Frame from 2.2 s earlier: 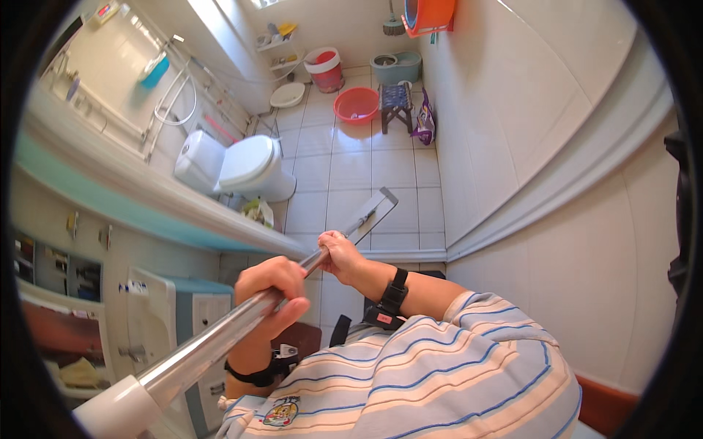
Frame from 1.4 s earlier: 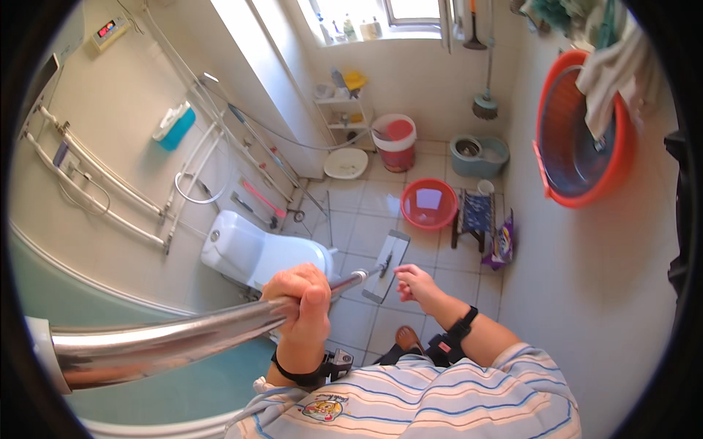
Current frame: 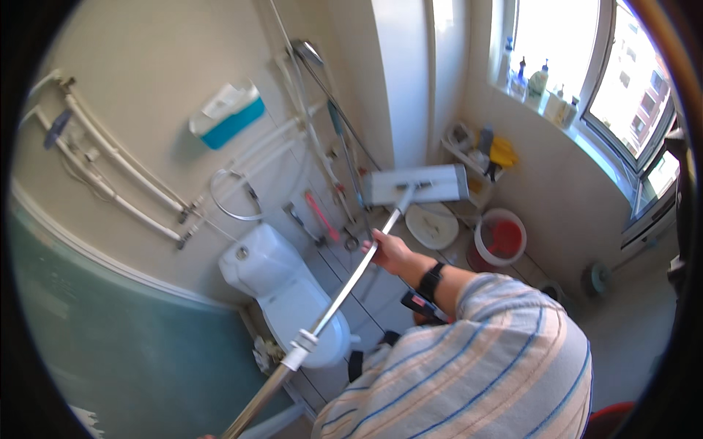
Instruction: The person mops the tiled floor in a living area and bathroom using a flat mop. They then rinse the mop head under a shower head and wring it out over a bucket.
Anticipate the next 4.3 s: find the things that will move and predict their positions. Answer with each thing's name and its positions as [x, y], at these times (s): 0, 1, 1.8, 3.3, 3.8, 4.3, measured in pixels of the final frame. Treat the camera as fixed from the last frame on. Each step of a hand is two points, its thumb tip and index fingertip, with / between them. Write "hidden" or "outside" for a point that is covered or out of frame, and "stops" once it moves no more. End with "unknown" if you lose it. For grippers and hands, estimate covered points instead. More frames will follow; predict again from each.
flat mop with gray pad and metal handle: [357, 274] [340, 155] [291, 152] [283, 177] [288, 179] [313, 177]
handheld metal shower sprayer: hidden hidden hidden outside [336, 117] [395, 174]
left hand: outside [351, 191]/[336, 189] [293, 188]/[302, 190] [290, 198]/[307, 202] [284, 188]/[300, 200] [306, 175]/[317, 186]
right hand: [376, 230]/[374, 237] [337, 250]/[335, 237] outside outside [344, 126]/[340, 140] [398, 180]/[390, 196]

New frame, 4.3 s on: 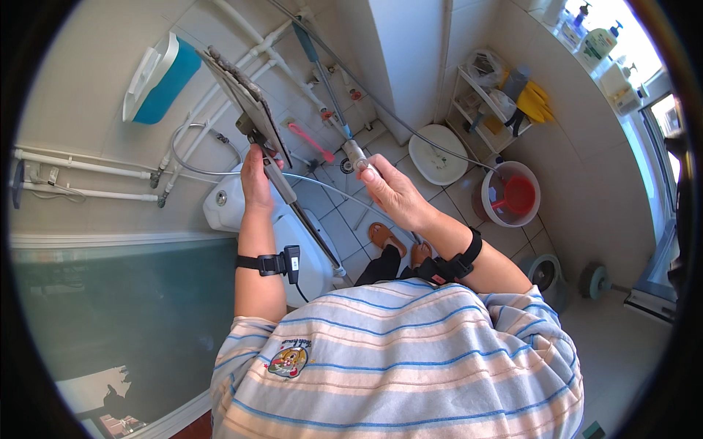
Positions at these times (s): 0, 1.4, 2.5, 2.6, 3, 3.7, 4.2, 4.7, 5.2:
flat mop with gray pad and metal handle: [264, 143] [258, 156] [256, 161] [255, 160] [258, 160] [265, 157] [268, 154] [268, 147] [269, 147]
handheld metal shower sprayer: [360, 162] [321, 219] [341, 206] [343, 200] [362, 183] [360, 175] [345, 191] [358, 190] [332, 185]
left hand: [252, 145]/[272, 152] [261, 163]/[271, 163] [254, 163]/[266, 162] [255, 163]/[267, 162] [255, 163]/[269, 161] [262, 158]/[276, 157] [273, 157]/[284, 158] [275, 152]/[288, 153] [277, 151]/[289, 152]
right hand: [365, 170]/[359, 180] [327, 225]/[327, 233] [347, 214]/[345, 224] [347, 207]/[346, 218] [365, 189]/[357, 204] [366, 176]/[358, 195] [350, 194]/[343, 213] [358, 197]/[350, 212] [344, 194]/[340, 209]

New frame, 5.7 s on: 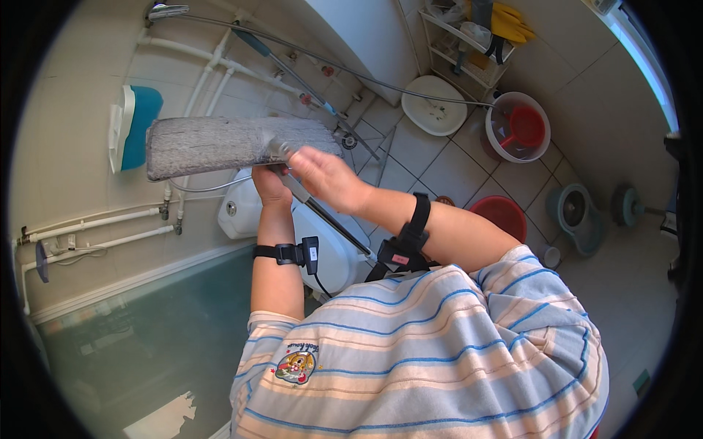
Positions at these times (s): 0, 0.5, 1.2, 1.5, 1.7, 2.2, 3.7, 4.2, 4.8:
flat mop with gray pad and metal handle: [244, 148] [251, 147] [257, 144] [250, 143] [246, 135] [259, 130] [266, 136] [262, 137] [250, 140]
handheld metal shower sprayer: [286, 151] [305, 127] [302, 126] [283, 137] [274, 140] [280, 148] [253, 156] [280, 115] [263, 124]
left hand: [261, 151]/[272, 148] [262, 150]/[273, 147] [274, 147]/[288, 144] [282, 146]/[292, 147] [304, 144]/[303, 151] [298, 146]/[303, 152] [287, 149]/[298, 151] [296, 138]/[308, 139] [284, 143]/[299, 140]
right hand: [302, 157]/[300, 174] [314, 129]/[309, 159] [311, 124]/[307, 154] [293, 139]/[296, 170] [285, 137]/[287, 168] [293, 151]/[296, 177] [262, 159]/[275, 181] [284, 116]/[284, 146] [274, 118]/[274, 157]

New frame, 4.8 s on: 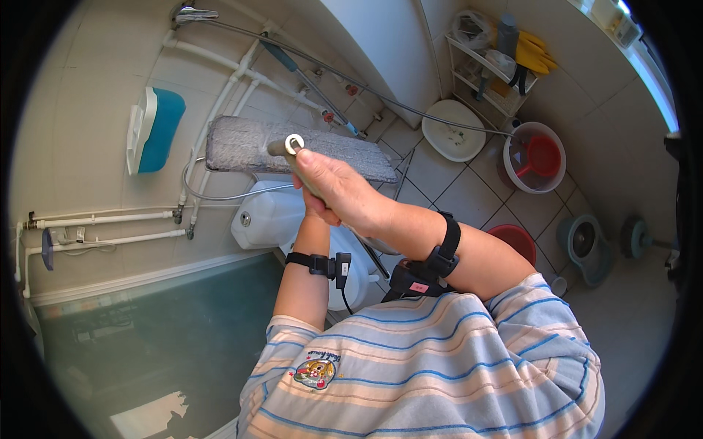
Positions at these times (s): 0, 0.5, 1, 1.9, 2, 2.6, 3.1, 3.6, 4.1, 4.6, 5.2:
flat mop with gray pad and metal handle: [272, 157] [308, 151] [331, 152] [280, 146] [284, 144] [325, 158] [319, 161] [308, 164] [306, 166] [299, 165] [294, 165]
handheld metal shower sprayer: [293, 150] [264, 160] [273, 144] [280, 109] [289, 112] [411, 144] [403, 175] [369, 179] [345, 157] [317, 140] [304, 147]
left hand: [307, 164]/[322, 162] [307, 170]/[318, 165] [310, 169]/[319, 163] [334, 163]/[346, 155] [332, 162]/[343, 153] [337, 164]/[342, 167] [337, 171]/[329, 160] [332, 178]/[321, 166] [336, 186]/[332, 173] [330, 174]/[327, 169] [332, 174]/[328, 168]
right hand: [306, 146]/[301, 184] [276, 157]/[283, 195] [279, 144]/[284, 182] [290, 105]/[290, 147] [297, 111]/[297, 150] [415, 145]/[406, 165] [404, 181]/[400, 197] [375, 182]/[373, 201] [347, 163]/[344, 187] [321, 145]/[320, 171] [309, 149]/[310, 172]

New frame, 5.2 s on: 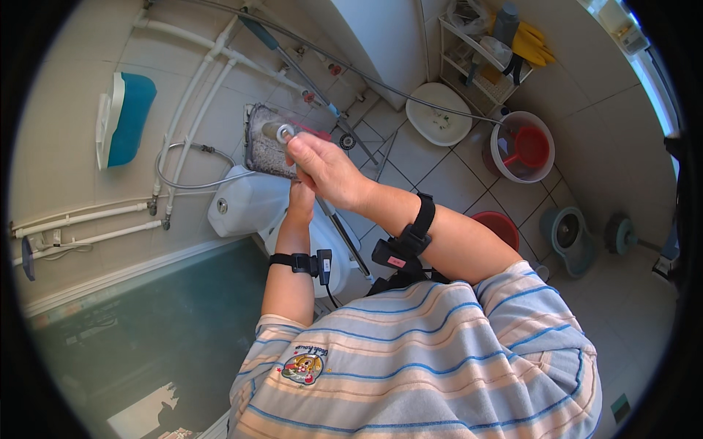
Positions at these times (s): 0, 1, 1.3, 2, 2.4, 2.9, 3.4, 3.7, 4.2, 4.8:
flat mop with gray pad and metal handle: [272, 151] [273, 154] [278, 153] [280, 154] [266, 159] [258, 159] [254, 158] [252, 158] [248, 155] [255, 147]
handheld metal shower sprayer: [285, 135] [289, 142] [299, 136] [291, 182] [306, 192] [315, 188] [318, 174] [325, 179] [291, 165] [248, 162]
left hand: [313, 161]/[308, 154] [306, 162]/[307, 156] [308, 164]/[309, 161] [302, 174]/[301, 174] [277, 163]/[274, 160] [266, 162]/[269, 160] [262, 163]/[265, 159] [257, 162]/[260, 156] [259, 164]/[267, 161] [261, 166]/[278, 155]
right hand: [290, 138]/[291, 163] [295, 150]/[298, 173] [304, 143]/[303, 166] [299, 188]/[299, 196] [314, 198]/[317, 204] [319, 194]/[321, 198] [324, 178]/[327, 186] [332, 181]/[336, 190] [296, 172]/[298, 182] [260, 170]/[264, 176]

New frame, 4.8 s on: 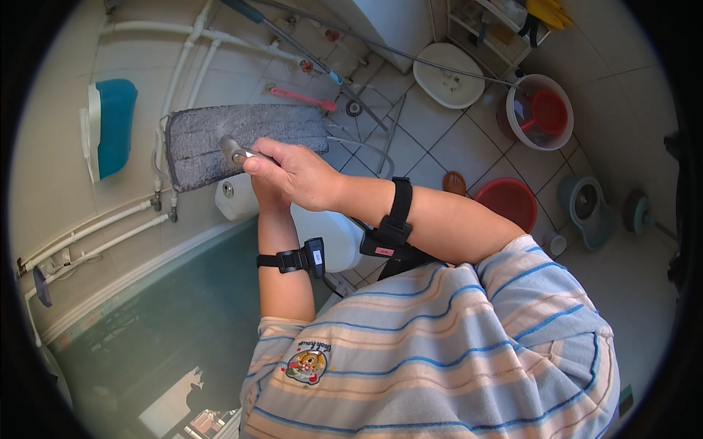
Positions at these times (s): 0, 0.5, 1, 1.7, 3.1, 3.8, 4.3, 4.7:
flat mop with gray pad and metal handle: [248, 132] [249, 143] [248, 143] [251, 138] [249, 146] [243, 146] stops
handheld metal shower sprayer: [238, 155] [293, 126] [285, 136] [260, 172] [305, 155] [281, 170] [254, 172] [265, 137]
left hand: [257, 152]/[275, 137] [260, 147]/[265, 140] [263, 149]/[271, 143] [263, 157]/[274, 147] [263, 151]/[261, 143] [254, 155]/[260, 152] [261, 154]/[271, 156] [263, 153]/[263, 144]
right hand: [251, 164]/[259, 167] [298, 133]/[305, 140] [287, 145]/[296, 151] [277, 183]/[278, 181] [310, 161]/[312, 170] [287, 178]/[294, 185] [260, 184]/[266, 186] [273, 143]/[281, 156]

